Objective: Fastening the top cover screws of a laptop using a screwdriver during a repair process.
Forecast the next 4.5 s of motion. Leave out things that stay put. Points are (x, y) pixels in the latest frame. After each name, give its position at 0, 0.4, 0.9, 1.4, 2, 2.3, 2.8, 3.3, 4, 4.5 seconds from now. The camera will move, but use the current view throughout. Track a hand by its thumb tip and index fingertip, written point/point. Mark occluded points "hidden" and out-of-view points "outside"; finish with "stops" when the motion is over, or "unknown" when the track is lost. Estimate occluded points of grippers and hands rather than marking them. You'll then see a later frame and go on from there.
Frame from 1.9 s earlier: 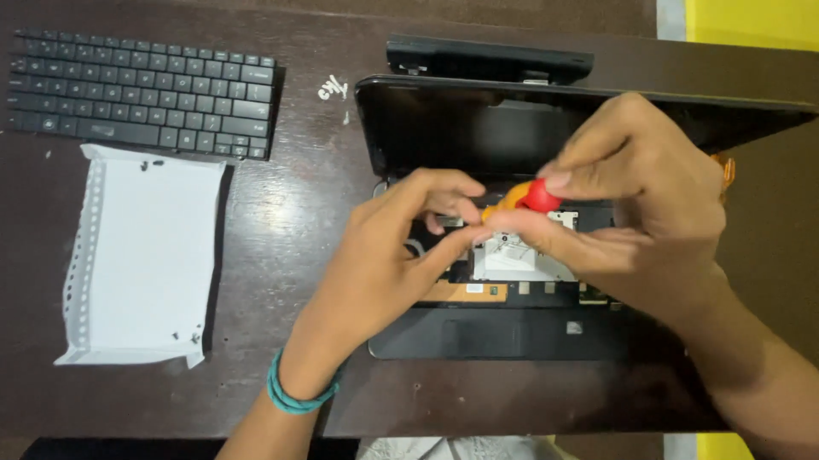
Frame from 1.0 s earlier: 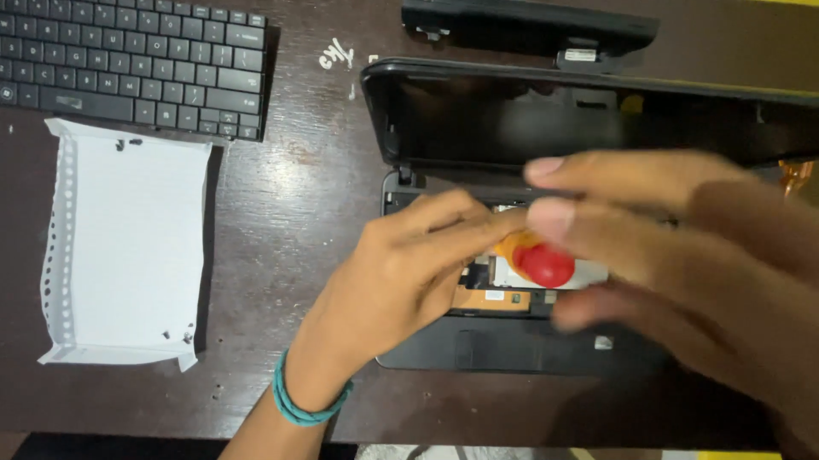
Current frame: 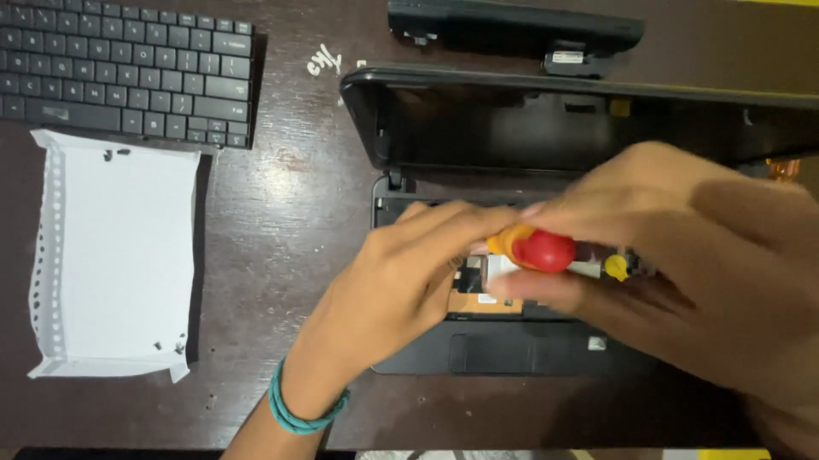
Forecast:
orange screwdriver with red cap: (522, 244) (520, 244) (506, 250) (513, 227) (626, 184) (610, 201) (597, 222) (676, 256) (718, 339) (710, 383)
left hand: (458, 245)/(515, 219) (455, 250)/(510, 218) (476, 248)/(512, 213) (380, 227)/(405, 189) (40, 249)/(45, 211) (60, 196)/(59, 162) (64, 178)/(72, 169) (244, 294)/(245, 285) (486, 373)/(482, 369) (496, 373)/(486, 373)
right hand: (478, 287)/(533, 273) (484, 280)/(512, 257) (487, 281)/(498, 240) (476, 268)/(503, 215) (638, 177)/(594, 160) (619, 203)/(578, 183) (589, 245)/(554, 221) (659, 310)/(704, 201) (683, 356)/(774, 288) (698, 412)/(807, 349)

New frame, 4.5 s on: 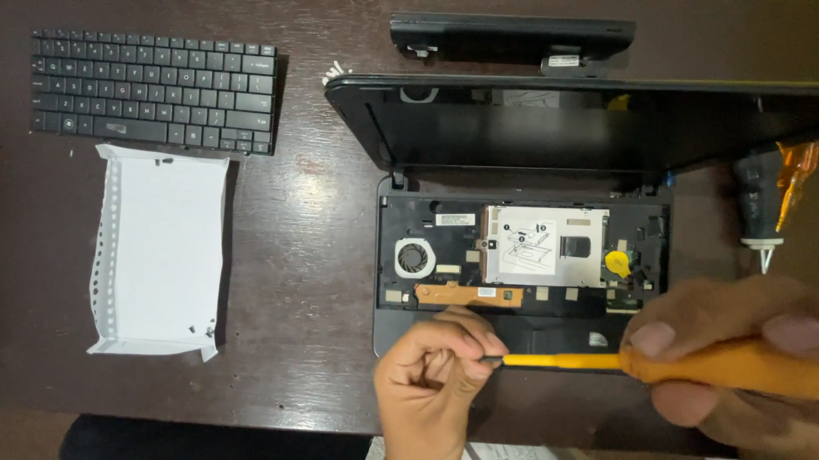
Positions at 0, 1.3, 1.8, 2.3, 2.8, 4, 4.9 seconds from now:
orange screwdriver with red cap: (697, 365) (654, 323) (615, 317) (580, 310) (611, 334) (601, 328) (603, 330)
small black screw: (489, 360) (541, 292) hidden hidden hidden hidden hidden
left hand: (490, 352)/(482, 353) (517, 317)/(515, 282) (518, 316)/(514, 282) (516, 316)/(502, 284) (555, 356)/(537, 388) (519, 326)/(561, 280) (510, 327)/(567, 280)
right hand: (693, 397)/(782, 325) (593, 348)/(612, 282) (559, 349)/(574, 288) (635, 340)/(613, 297) (672, 362)/(636, 296) (648, 374)/(647, 287) (660, 381)/(639, 352)

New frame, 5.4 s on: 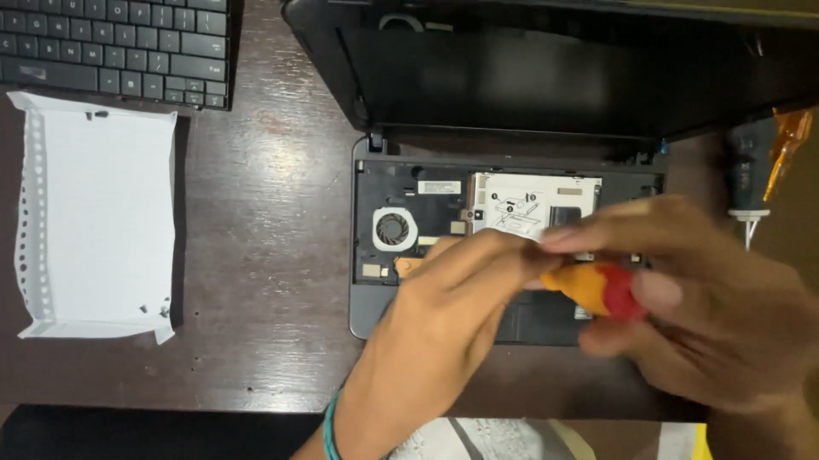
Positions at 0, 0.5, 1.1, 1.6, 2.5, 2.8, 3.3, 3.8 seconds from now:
orange screwdriver with red cap: (585, 285) (720, 276) (606, 279) (685, 245) (696, 310) (695, 329) (791, 331) (767, 284)
small black screw: hidden hidden hidden hidden (501, 328) (504, 322) (564, 288) (601, 266)
left hand: (517, 277)/(559, 271) (103, 212)/(117, 185) (69, 125)/(71, 105) (96, 159)/(89, 153) (492, 339)/(487, 347) (492, 328)/(487, 350) (577, 327)/(587, 303) (546, 309)/(566, 295)
right hand: (591, 306)/(660, 297) (753, 268)/(703, 242) (584, 302)/(602, 216) (640, 273)/(685, 176) (764, 341)/(748, 279) (711, 344)/(726, 292) (745, 339)/(774, 292) outside/(805, 254)

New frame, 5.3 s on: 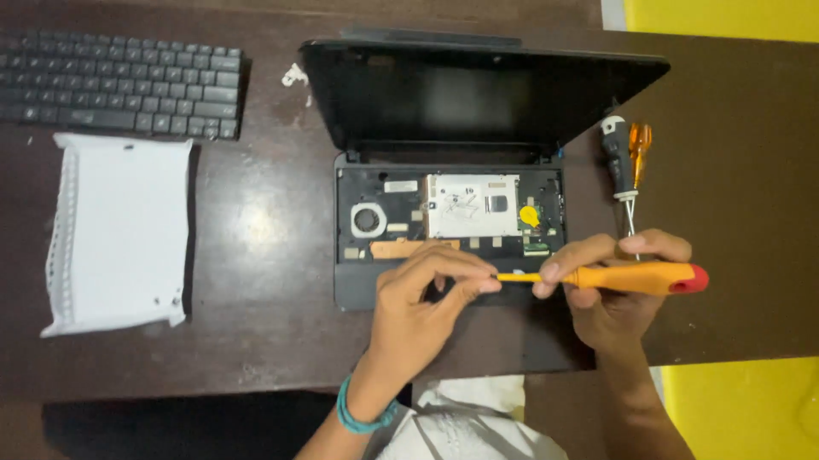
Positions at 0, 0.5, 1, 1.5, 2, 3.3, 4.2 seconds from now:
orange screwdriver with red cap: (614, 277) (626, 290) (634, 289) (649, 274) (615, 255) (588, 255) (563, 226)
small black screw: (493, 276) (506, 276) (513, 269) (537, 256) hidden hidden hidden
left hand: (493, 279)/(490, 283) (510, 290)/(503, 272) (495, 269)/(503, 255) (526, 265)/(526, 257) (490, 257)/(526, 231) (486, 257)/(513, 236) (547, 231)/(532, 228)
right hand: (584, 296)/(627, 256) (593, 304)/(641, 270) (599, 300)/(670, 267) (629, 292)/(678, 254) (586, 237)/(576, 260) (559, 242)/(570, 252) (589, 225)/(572, 203)

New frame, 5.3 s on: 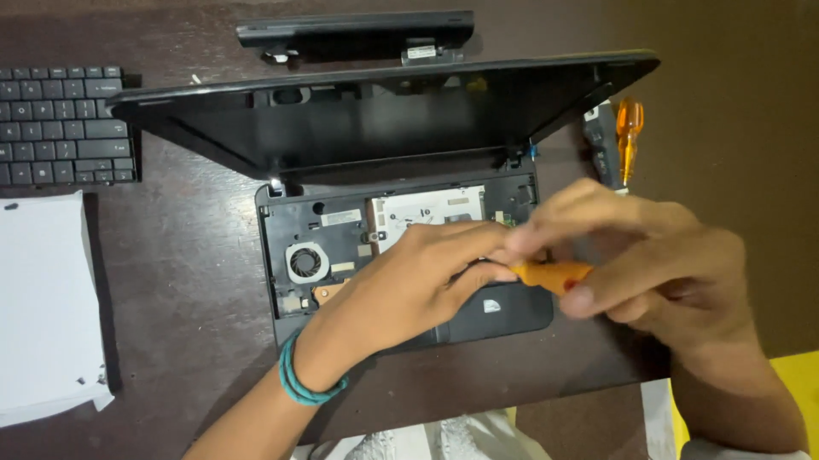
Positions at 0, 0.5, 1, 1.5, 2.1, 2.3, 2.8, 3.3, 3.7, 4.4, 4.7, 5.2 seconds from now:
orange screwdriver with red cap: (550, 276) (519, 265) (522, 267) (551, 280) (545, 309) (563, 261) (602, 237) (569, 270) (564, 256) (587, 233) (688, 227) (670, 239)
left hand: (512, 274)/(523, 264) (481, 256)/(511, 247) (493, 263)/(509, 264) (498, 266)/(504, 274) (493, 276)/(502, 274) (451, 273)/(462, 265) outside outside outside/(4, 212) outside (371, 290)/(383, 294) (460, 283)/(459, 274)
right hand: (620, 320)/(571, 315) (569, 290)/(552, 265) (570, 305)/(546, 285) (540, 331)/(574, 270) (515, 350)/(513, 303) (548, 301)/(537, 254) (564, 278)/(542, 230) (524, 300)/(511, 251) (522, 280)/(511, 241) (567, 215)/(526, 220) (645, 256)/(676, 164) (688, 258)/(687, 206)

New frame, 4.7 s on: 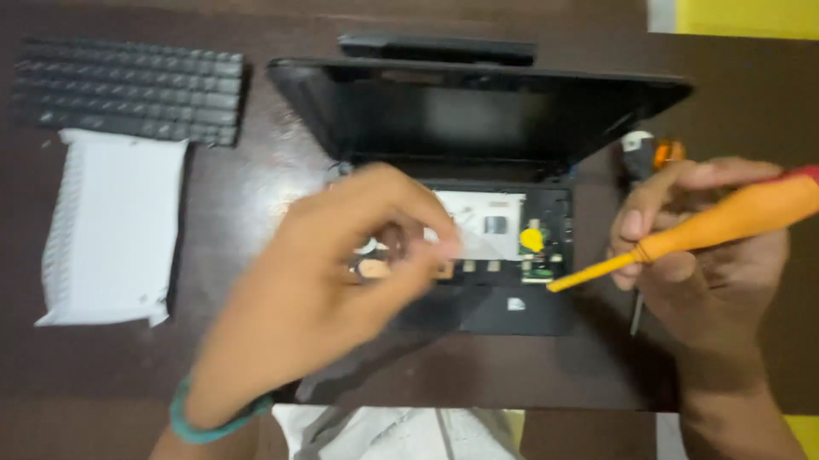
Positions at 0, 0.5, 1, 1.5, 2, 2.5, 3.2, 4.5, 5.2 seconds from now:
orange screwdriver with red cap: (697, 233) (680, 241) (673, 262) (658, 261) (657, 253) (646, 216) (606, 222) (588, 204) (586, 210)
small black screw: hidden (508, 250) (502, 253) (508, 248) (517, 246) (535, 216) (528, 215) hidden hidden
left hand: (423, 235)/(433, 236) (491, 255)/(491, 249) (492, 258)/(492, 254) (500, 255)/(504, 253) (510, 255)/(512, 245) (504, 255)/(511, 208) (507, 254)/(508, 210) (539, 219)/(561, 204) (534, 227)/(554, 199)
right hand: (657, 253)/(691, 180) (693, 254)/(699, 216) (686, 280)/(684, 235) (637, 285)/(649, 243) (640, 274)/(655, 225) (592, 212)/(622, 183) (558, 223)/(577, 193) (575, 212)/(606, 190) (632, 239)/(634, 196)

